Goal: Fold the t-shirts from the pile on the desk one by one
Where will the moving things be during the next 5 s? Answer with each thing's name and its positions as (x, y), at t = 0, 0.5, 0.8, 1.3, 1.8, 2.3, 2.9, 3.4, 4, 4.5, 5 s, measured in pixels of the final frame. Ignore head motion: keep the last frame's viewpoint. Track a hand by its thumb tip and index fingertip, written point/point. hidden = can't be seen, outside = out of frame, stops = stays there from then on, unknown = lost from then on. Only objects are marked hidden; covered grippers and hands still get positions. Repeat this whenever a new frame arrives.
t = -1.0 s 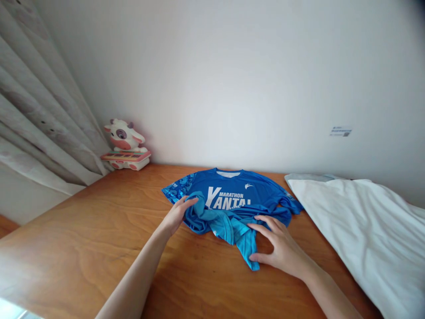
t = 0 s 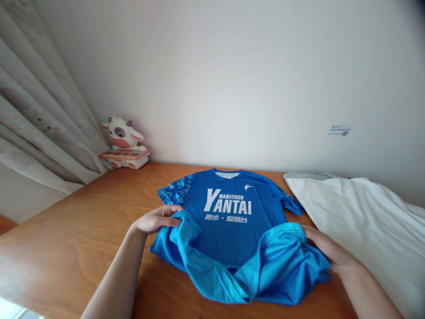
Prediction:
blue Yantai Marathon t-shirt: (230, 233) (230, 231) (230, 231) (230, 233) (225, 236) (222, 239) (219, 237) (220, 237) (222, 231) stops
left hand: (180, 221)/(181, 219) (179, 230)/(170, 240) (210, 241)/(205, 233) (217, 230)/(219, 227) (198, 224)/(194, 208) (162, 195)/(156, 194) (157, 199)/(154, 197) (152, 195)/(148, 188) (207, 189)/(203, 182) (165, 190)/(152, 192) (168, 192)/(161, 190)
right hand: (293, 228)/(286, 238) (295, 267)/(287, 269) (268, 243)/(263, 225) (269, 232)/(268, 238) (265, 229)/(265, 231) (285, 215)/(287, 210) (269, 240)/(266, 222) (246, 211)/(245, 202) (249, 191)/(253, 185) (232, 192)/(232, 187) (195, 220)/(194, 208)

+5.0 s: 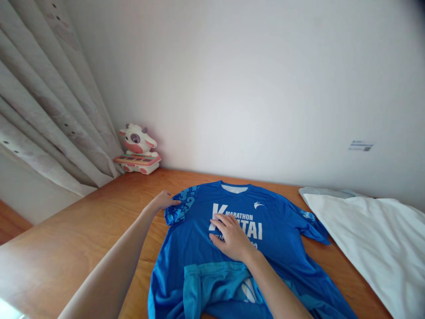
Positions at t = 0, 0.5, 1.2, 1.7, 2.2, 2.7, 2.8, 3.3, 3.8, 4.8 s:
blue Yantai Marathon t-shirt: (234, 249) (233, 252) (231, 253) (231, 253) (236, 253) (245, 250) (245, 250) (242, 251) (244, 245) (234, 253)
left hand: (180, 201)/(172, 198) (190, 192)/(188, 188) (189, 232)/(199, 215) (189, 231)/(198, 224) (208, 207)/(211, 202) (214, 196)/(211, 192) (217, 198)/(213, 191) (201, 210)/(203, 201) (218, 210)/(215, 199) (273, 292)/(279, 261)
right hand: (210, 235)/(207, 221) (213, 227)/(212, 214) (219, 221)/(225, 217) (221, 219)/(223, 209) (208, 235)/(203, 230) (203, 250)/(197, 235) (202, 251)/(196, 240) (198, 244)/(199, 240) (203, 260)/(202, 246) (315, 230)/(311, 227)

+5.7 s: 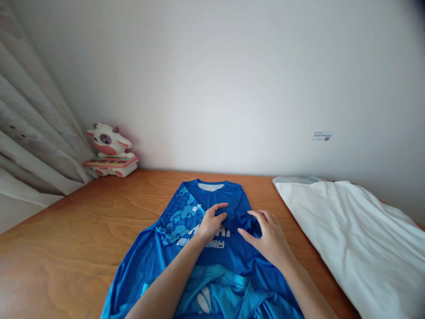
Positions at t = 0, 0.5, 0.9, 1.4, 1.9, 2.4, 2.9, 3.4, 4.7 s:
blue Yantai Marathon t-shirt: (211, 250) (209, 251) (209, 252) (211, 252) (220, 246) (217, 249) (212, 250) (212, 250) (213, 246)
left hand: (230, 212)/(228, 204) (216, 205)/(216, 198) (224, 215)/(220, 205) (219, 211)/(220, 205) (238, 190)/(237, 190) (247, 204)/(250, 198) (232, 216)/(238, 212) (235, 225)/(235, 212) (202, 206)/(197, 193)
right hand: (242, 227)/(247, 212) (260, 230)/(254, 226) (263, 232)/(256, 230) (265, 234)/(254, 228) (269, 236)/(266, 233) (259, 222)/(266, 232) (244, 245)/(245, 242) (245, 230)/(243, 231) (231, 203)/(237, 194)

